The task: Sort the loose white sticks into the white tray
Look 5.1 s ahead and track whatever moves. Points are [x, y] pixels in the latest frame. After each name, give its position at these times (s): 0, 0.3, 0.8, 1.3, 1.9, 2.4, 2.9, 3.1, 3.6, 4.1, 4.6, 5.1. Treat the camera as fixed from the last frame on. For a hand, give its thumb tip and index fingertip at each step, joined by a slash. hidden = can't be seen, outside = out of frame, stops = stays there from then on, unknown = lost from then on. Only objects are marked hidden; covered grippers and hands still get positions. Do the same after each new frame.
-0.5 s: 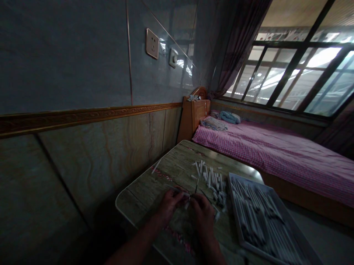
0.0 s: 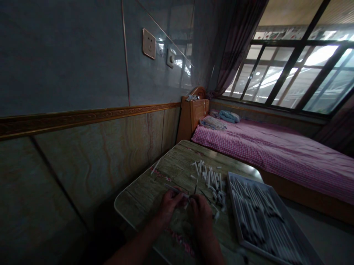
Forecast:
white stick: [179, 193] [179, 192] [179, 192] [178, 192] [177, 191] [179, 192] [179, 192] [177, 190] [195, 182] [193, 183] [192, 182] [181, 189]
left hand: [185, 193]/[182, 193] [184, 192]/[182, 192] [184, 193]/[181, 192] [187, 196]/[183, 195] [186, 195]/[183, 194] [187, 196]/[183, 195] [188, 197]/[184, 196] [188, 198]/[184, 196] [187, 201]/[187, 195] [184, 204]/[187, 202] [186, 196]/[188, 196] [172, 180]/[170, 178]
right hand: [193, 199]/[190, 200] [192, 199]/[189, 200] [192, 199]/[189, 199] [194, 201]/[189, 207] stops

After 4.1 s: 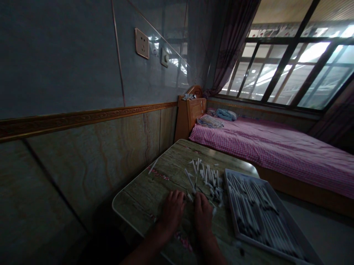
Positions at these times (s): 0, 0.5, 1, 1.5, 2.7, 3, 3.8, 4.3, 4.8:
white stick: [190, 180] [189, 180] [179, 188] [179, 189] [183, 186] [183, 186] [184, 187] [182, 188] [179, 188]
left hand: [182, 202]/[185, 200] [183, 194]/[186, 194] [169, 179]/[167, 177] [171, 181]/[168, 179] [175, 184]/[171, 180] [175, 184]/[171, 180] [173, 181]/[171, 178] [171, 180]/[170, 177] [172, 180]/[170, 176]
right hand: [197, 194]/[193, 199] [196, 194]/[192, 199] [190, 198]/[187, 198] [190, 199]/[186, 198] [195, 197]/[193, 195] [196, 197]/[193, 195] [196, 197]/[193, 195] [195, 197]/[192, 196] [193, 199]/[190, 197]

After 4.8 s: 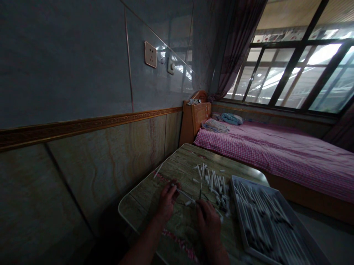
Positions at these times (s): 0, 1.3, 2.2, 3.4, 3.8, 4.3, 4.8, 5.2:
white stick: [184, 194] [183, 196] [276, 232] hidden hidden hidden hidden hidden
white stick: hidden hidden hidden [223, 183] [182, 189] [180, 188] stops
left hand: [177, 186]/[175, 181] [179, 184]/[177, 182] [187, 191]/[185, 186] [189, 191]/[188, 190] [189, 191]/[188, 191] [186, 188]/[184, 189] stops
right hand: [198, 206]/[195, 203] [193, 206]/[189, 212] [287, 242]/[285, 250] [223, 190]/[221, 189] [193, 203]/[188, 196] [221, 205]/[216, 205] stops

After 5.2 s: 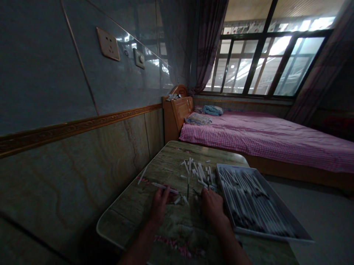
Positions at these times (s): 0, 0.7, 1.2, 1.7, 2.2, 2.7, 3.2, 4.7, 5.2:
left hand: [172, 187]/[169, 188] [168, 185]/[167, 187] [164, 184]/[164, 188] [171, 187]/[169, 188] [160, 184]/[161, 185] [164, 185]/[163, 185] [164, 186]/[164, 186] [170, 185]/[169, 187] [173, 189]/[171, 187]
right hand: [207, 197]/[203, 197] [206, 196]/[202, 194] [193, 202]/[190, 200] [190, 202]/[187, 201] [203, 185]/[198, 183] [192, 192]/[188, 181] [183, 186]/[178, 181] [212, 198]/[208, 198] [192, 195]/[189, 195]

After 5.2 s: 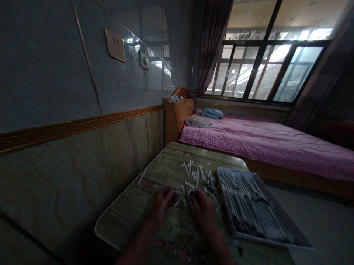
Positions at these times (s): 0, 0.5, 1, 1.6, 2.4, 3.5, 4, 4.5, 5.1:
right hand: [193, 198]/[190, 198] [188, 199]/[186, 198] [187, 199]/[184, 199] [187, 200]/[184, 200] [189, 196]/[186, 206] [188, 198]/[185, 203] [167, 236]/[162, 244] [186, 201]/[182, 199] [187, 197]/[185, 196]

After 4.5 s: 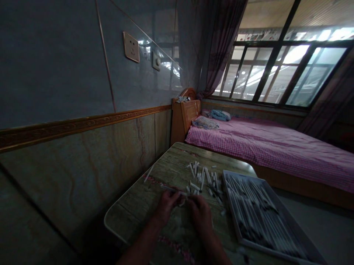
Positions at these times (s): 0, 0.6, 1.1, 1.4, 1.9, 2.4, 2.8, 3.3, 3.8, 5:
right hand: [191, 201]/[187, 199] [192, 198]/[190, 196] [190, 199]/[188, 193] [192, 198]/[189, 196] [191, 198]/[189, 198] [191, 198]/[190, 201] [193, 200]/[187, 202] [191, 198]/[187, 207] stops

